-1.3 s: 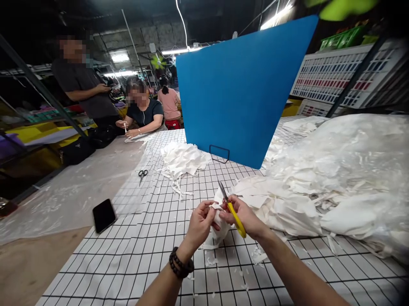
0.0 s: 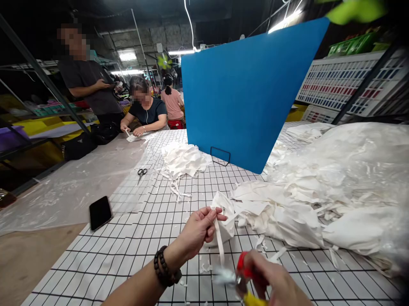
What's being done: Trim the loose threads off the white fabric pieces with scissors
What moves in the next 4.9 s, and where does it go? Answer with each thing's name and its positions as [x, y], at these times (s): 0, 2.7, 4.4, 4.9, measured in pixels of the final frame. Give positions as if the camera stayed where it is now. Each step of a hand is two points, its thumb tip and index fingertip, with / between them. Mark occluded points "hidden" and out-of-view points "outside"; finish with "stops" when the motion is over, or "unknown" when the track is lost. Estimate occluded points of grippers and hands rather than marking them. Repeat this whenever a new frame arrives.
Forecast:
white fabric piece with straps: [220, 221] hidden [226, 227] [225, 226]

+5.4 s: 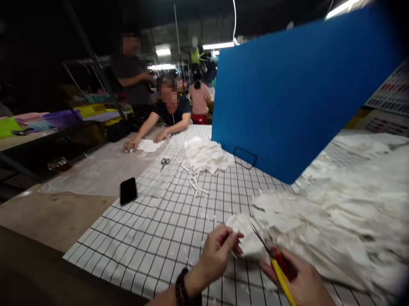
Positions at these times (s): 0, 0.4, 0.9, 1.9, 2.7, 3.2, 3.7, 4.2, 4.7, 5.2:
scissors with yellow and red handles: [275, 260] [269, 265] [267, 267] [265, 274] [274, 237] [285, 214] [289, 218] [329, 228] [275, 244] [269, 253]
white fabric piece with straps: [244, 233] [246, 230] [245, 231] [245, 231] [242, 235] [227, 229] [242, 239] [237, 213] [226, 220] [222, 221]
left hand: [238, 235]/[242, 242] [242, 242]/[246, 252] [243, 247]/[248, 262] [241, 250]/[245, 263] [218, 235]/[225, 242] [181, 216]/[182, 224] [241, 230]/[238, 227] [223, 204]/[229, 209] [236, 233]/[248, 257] [238, 244]/[239, 244]
right hand: [262, 265]/[271, 270] [264, 270]/[270, 263] [260, 273]/[270, 268] [254, 279]/[269, 276] [262, 239]/[265, 233] [268, 219]/[278, 216] [269, 222]/[275, 223] [298, 229]/[306, 231] [255, 249]/[262, 247] [251, 248]/[258, 242]

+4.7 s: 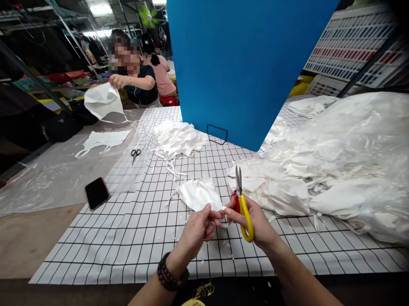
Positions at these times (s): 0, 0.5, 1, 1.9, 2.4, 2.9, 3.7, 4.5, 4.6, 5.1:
scissors with yellow and red handles: [241, 203] [238, 211] [212, 200] [224, 211] [226, 215] [227, 216] [260, 210] [245, 231] [248, 234] [291, 188]
white fabric piece with straps: [200, 195] [196, 197] [191, 195] [189, 193] [190, 193] [191, 194] [200, 196] [178, 138] [178, 138] hidden
white fabric piece with straps: hidden hidden hidden hidden hidden hidden [259, 183] [259, 183] [261, 179] [250, 181]
left hand: [210, 203]/[222, 219] [212, 212]/[215, 212] [197, 209]/[201, 214] [204, 207]/[209, 214] [206, 208]/[212, 218] [207, 210]/[212, 217] [198, 204]/[195, 193] [250, 196]/[248, 181] [255, 193]/[251, 183] [224, 173]/[224, 158]
right hand: [225, 212]/[232, 208] [224, 212]/[230, 205] [198, 204]/[205, 199] [218, 220]/[227, 211] [221, 222]/[231, 216] [222, 223]/[234, 217] [248, 212]/[260, 216] [229, 233]/[234, 228] [238, 234]/[241, 230] [275, 188]/[281, 183]

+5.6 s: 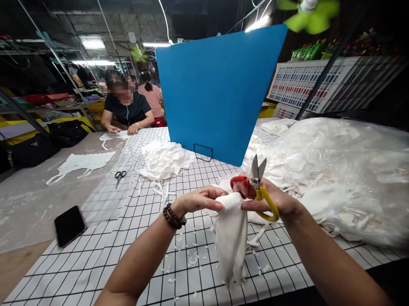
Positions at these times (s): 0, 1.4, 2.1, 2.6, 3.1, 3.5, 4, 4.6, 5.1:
scissors with yellow and red handles: [257, 189] [203, 172] [220, 201] [244, 230] [234, 236] [233, 237] [233, 239] [233, 244] [240, 224]
white fabric piece with straps: [231, 229] [196, 203] [204, 208] [203, 205] [200, 208] [198, 208] [198, 208] [199, 210] [199, 223]
left hand: [222, 206]/[225, 209] [177, 189]/[171, 190] [197, 207]/[203, 208] [209, 221]/[216, 223] [212, 228]/[218, 231] [211, 230]/[217, 235] [210, 231]/[217, 237] [209, 235]/[216, 242] [227, 258]/[235, 260]
right hand: [245, 209]/[251, 197] [196, 180]/[199, 172] [211, 207]/[217, 201] [235, 245]/[243, 231] [230, 248]/[240, 234] [229, 247]/[240, 238] [229, 248]/[243, 242] [226, 252]/[239, 246] [227, 222]/[230, 232]

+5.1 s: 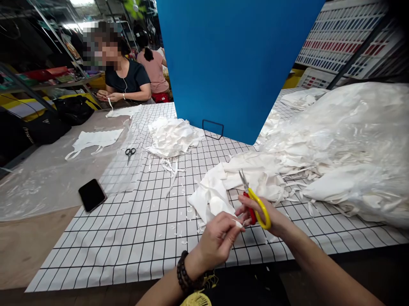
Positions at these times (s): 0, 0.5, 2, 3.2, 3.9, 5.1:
scissors with yellow and red handles: [252, 201] [203, 189] [220, 201] [229, 210] [229, 215] [261, 199]
white fabric piece with straps: [210, 198] [215, 210] [195, 195] [188, 196] [186, 198] [196, 204]
left hand: [238, 230]/[246, 233] [244, 248]/[247, 253] [212, 207]/[217, 210] [209, 208]/[215, 210] [208, 210]/[213, 216] [201, 209]/[196, 196]
right hand: [238, 198]/[240, 207] [206, 193]/[207, 186] [212, 207]/[212, 197] [226, 219]/[235, 209] [225, 222]/[237, 216] [249, 204]/[259, 207]

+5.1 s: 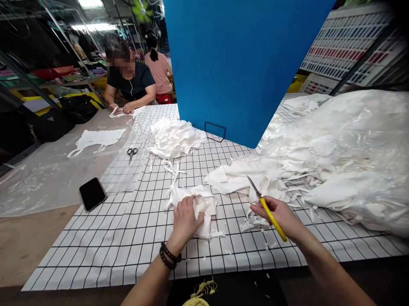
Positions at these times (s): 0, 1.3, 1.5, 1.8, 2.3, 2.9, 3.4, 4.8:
scissors with yellow and red handles: [264, 204] [339, 155] [297, 151] [261, 169] [244, 185] [225, 188] [234, 199] [230, 209]
white fabric piece with straps: [197, 207] [174, 151] stops
white fabric piece with straps: [238, 176] [244, 160] [226, 166] [221, 182] [217, 181] [220, 179] [216, 181] [215, 185]
left hand: [202, 212]/[198, 198] [200, 147]/[197, 146] [182, 153]/[185, 153] [188, 176]/[188, 179] [209, 200]/[202, 201] [212, 194]/[212, 199] [212, 194]/[216, 198] [213, 202]/[216, 207]
right hand: [252, 208]/[262, 212] [311, 157]/[321, 157] [277, 156]/[284, 156] [246, 174]/[255, 172] [234, 192]/[239, 189] [211, 194]/[217, 190] [228, 208]/[236, 201] [226, 214]/[238, 211]

